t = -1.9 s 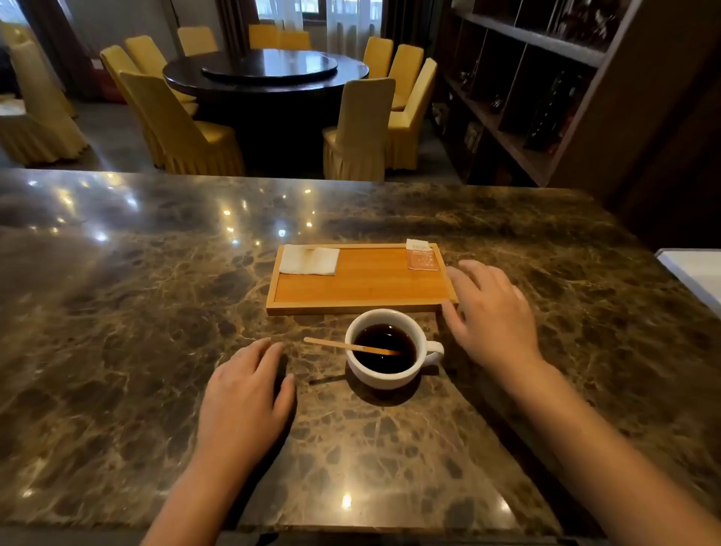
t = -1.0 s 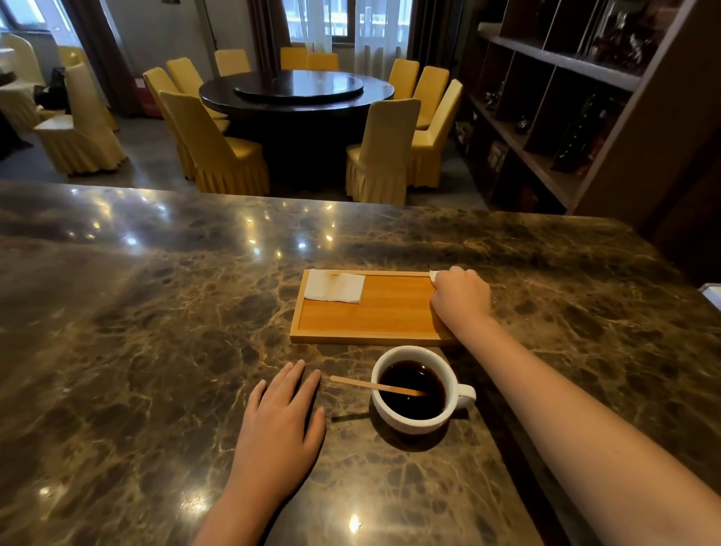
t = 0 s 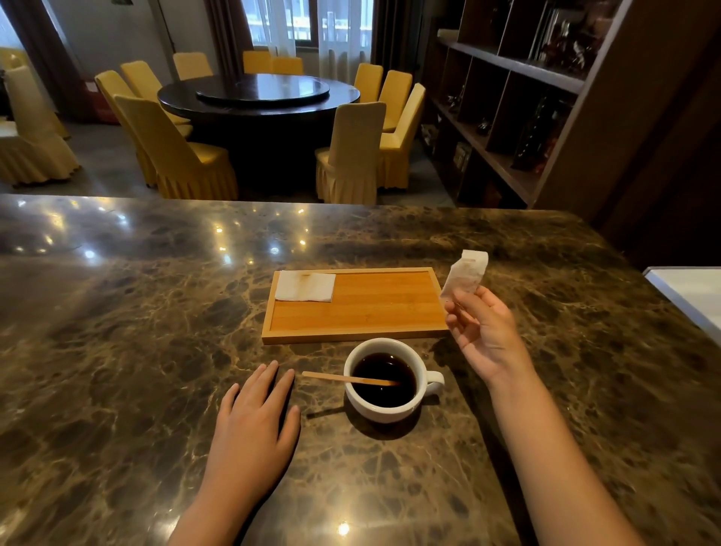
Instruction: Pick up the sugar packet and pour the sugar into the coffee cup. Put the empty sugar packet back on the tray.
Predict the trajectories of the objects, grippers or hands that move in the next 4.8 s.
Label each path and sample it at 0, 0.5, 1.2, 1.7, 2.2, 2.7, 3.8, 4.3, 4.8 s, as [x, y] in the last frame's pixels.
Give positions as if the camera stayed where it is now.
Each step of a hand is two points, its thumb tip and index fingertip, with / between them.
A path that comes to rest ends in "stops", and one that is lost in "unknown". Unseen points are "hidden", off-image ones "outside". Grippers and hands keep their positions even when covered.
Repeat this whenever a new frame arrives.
small sugar packet: [465, 275] [437, 300] [398, 332] [392, 339] [397, 337] [432, 300] [425, 268] [412, 277] [412, 278]
right hand: [456, 289]/[457, 277] [451, 304]/[448, 295] [413, 319]/[407, 317] [409, 334]/[405, 334] [408, 333]/[406, 328] [441, 310]/[436, 302] [433, 283]/[435, 285] [409, 290]/[415, 289] [409, 292]/[405, 283]

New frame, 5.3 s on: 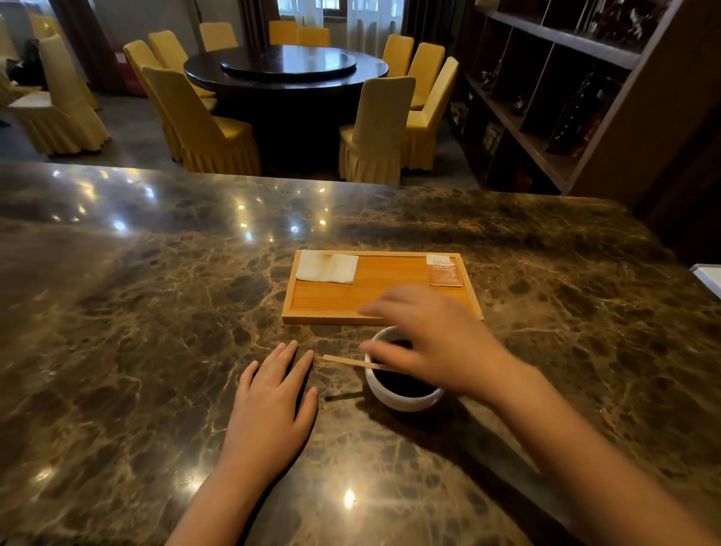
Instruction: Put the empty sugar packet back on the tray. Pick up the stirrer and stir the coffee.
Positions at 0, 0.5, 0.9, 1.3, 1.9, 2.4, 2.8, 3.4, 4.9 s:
wooden stirrer: [366, 365] [387, 332] [448, 350] [423, 353] [437, 368] [454, 367] [423, 351] [446, 369] [478, 305]
right hand: [360, 341]/[355, 306] [375, 333]/[363, 317] [471, 331]/[466, 305] [450, 342]/[446, 325] [457, 359]/[455, 338] [476, 361]/[469, 336] [453, 353]/[445, 339] [473, 362]/[468, 352] [513, 280]/[512, 276]

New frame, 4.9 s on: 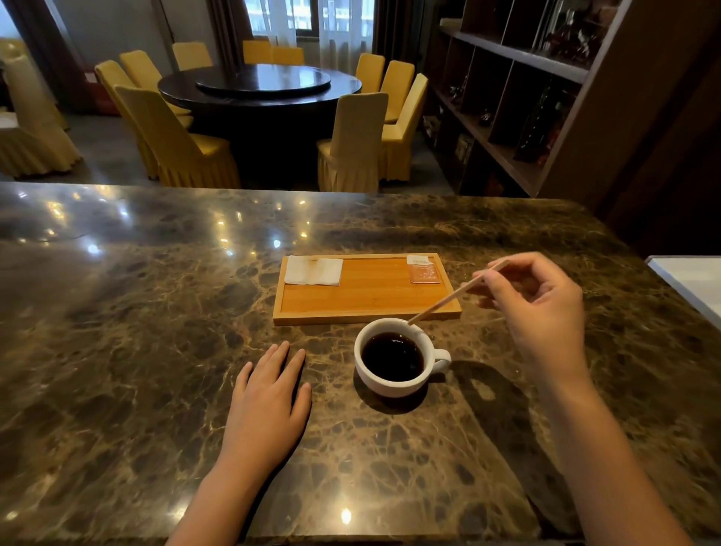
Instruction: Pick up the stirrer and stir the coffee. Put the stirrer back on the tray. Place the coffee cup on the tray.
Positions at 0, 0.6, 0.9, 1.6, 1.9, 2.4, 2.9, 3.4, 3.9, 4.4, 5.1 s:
wooden stirrer: [454, 294] [319, 257] [305, 269] [306, 295] stops
white coffee cup: [394, 357] [394, 357] [394, 357] [394, 357] [394, 357] [394, 358] [395, 356] [400, 269] [379, 256] stops
right hand: [482, 268]/[481, 264] [317, 257]/[317, 255] [305, 295]/[297, 289] [319, 301]/[311, 289] [397, 331]/[388, 309] [432, 357]/[428, 367] [432, 348]/[436, 370] [436, 261]/[433, 275] [408, 247]/[408, 259] [405, 252]/[405, 267] [413, 248]/[410, 247]

